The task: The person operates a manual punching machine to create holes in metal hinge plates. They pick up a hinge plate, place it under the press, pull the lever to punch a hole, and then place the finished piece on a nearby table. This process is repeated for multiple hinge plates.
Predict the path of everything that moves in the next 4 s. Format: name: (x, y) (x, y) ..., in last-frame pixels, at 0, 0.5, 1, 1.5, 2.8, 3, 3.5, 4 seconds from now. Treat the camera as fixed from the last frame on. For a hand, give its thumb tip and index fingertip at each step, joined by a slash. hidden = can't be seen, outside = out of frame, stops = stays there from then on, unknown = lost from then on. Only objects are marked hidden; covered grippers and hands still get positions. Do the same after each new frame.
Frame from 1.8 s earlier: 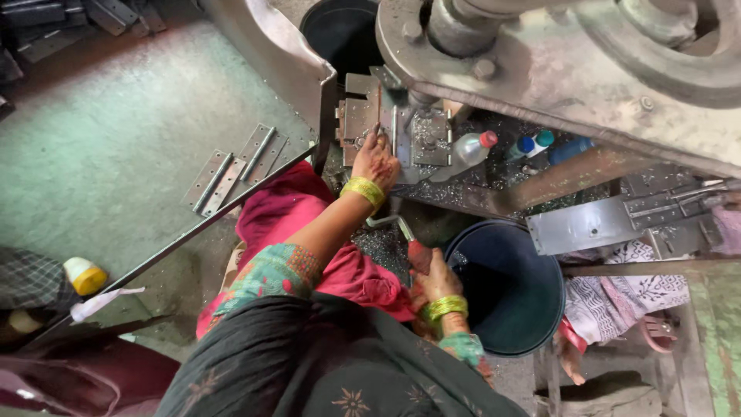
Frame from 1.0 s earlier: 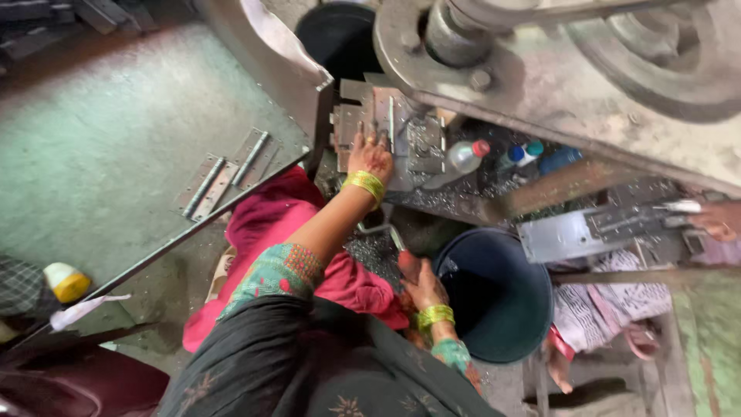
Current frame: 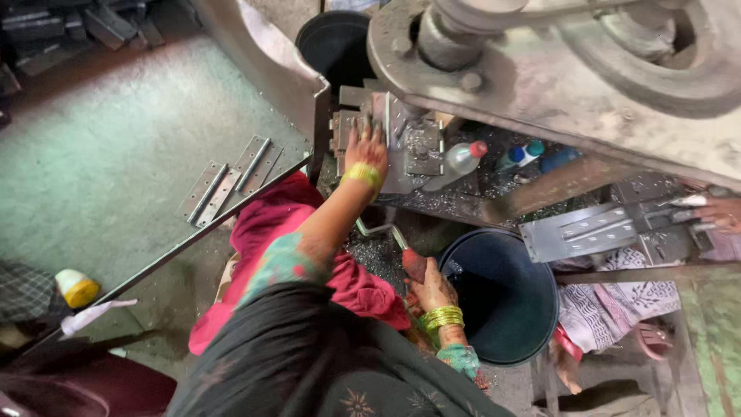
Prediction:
metal hinge plate: (389, 118) (378, 168) (392, 162) (390, 156) (388, 143) (389, 140) (391, 126) (388, 115)
left hand: (382, 152)/(377, 141) (407, 173)/(406, 166) (388, 181)/(384, 153) (385, 171)/(383, 152) (384, 174)/(381, 160) (382, 173)/(379, 159) (384, 160)/(383, 141) (392, 141)/(385, 123)

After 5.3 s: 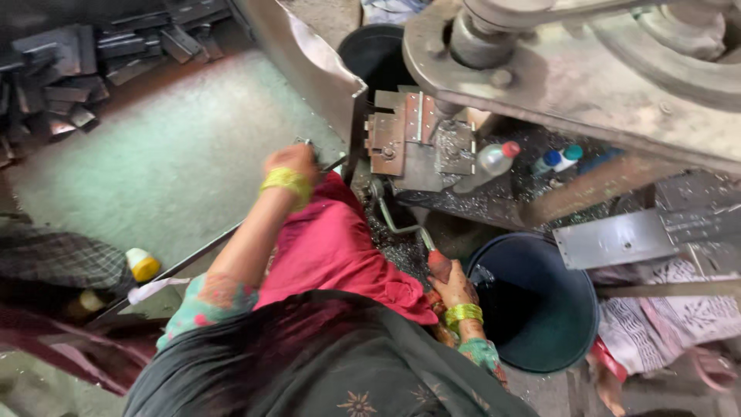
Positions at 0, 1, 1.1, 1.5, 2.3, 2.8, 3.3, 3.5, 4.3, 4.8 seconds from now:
metal hinge plate: hidden (421, 153) (420, 153) (421, 147) (422, 132) (423, 120) (425, 142) (426, 151) (422, 153) (421, 140)
left hand: (305, 176)/(303, 176) (416, 187)/(412, 179) (415, 188)/(411, 181) (415, 174)/(411, 164) (417, 166)/(416, 155) (415, 138)/(413, 129) (434, 186)/(446, 168) (441, 173)/(440, 161) (420, 180)/(414, 163) (420, 172)/(414, 158)

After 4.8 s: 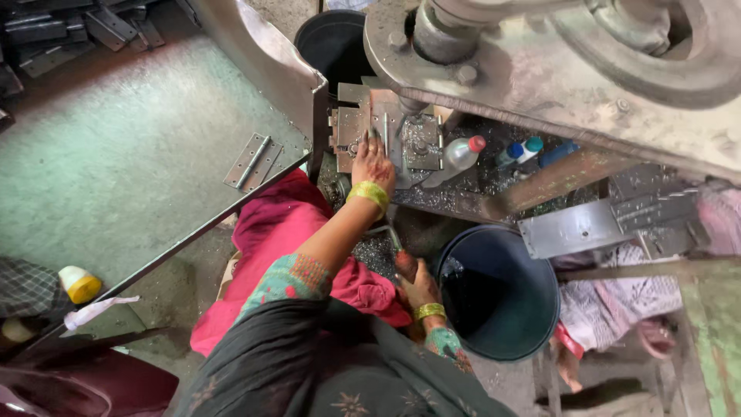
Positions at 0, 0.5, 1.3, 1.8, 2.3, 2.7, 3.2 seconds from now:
metal hinge plate: (387, 134) (389, 123) (385, 110) stops
metal hinge plate: (252, 162) (252, 162) (252, 162) (260, 145) (308, 165) (389, 163) (388, 146)
left hand: (388, 168)/(381, 152) (384, 156)/(380, 144) (345, 165)/(345, 146) (249, 149)/(247, 147) (287, 161)/(287, 150) (385, 191)/(383, 169) (383, 177)/(380, 166)

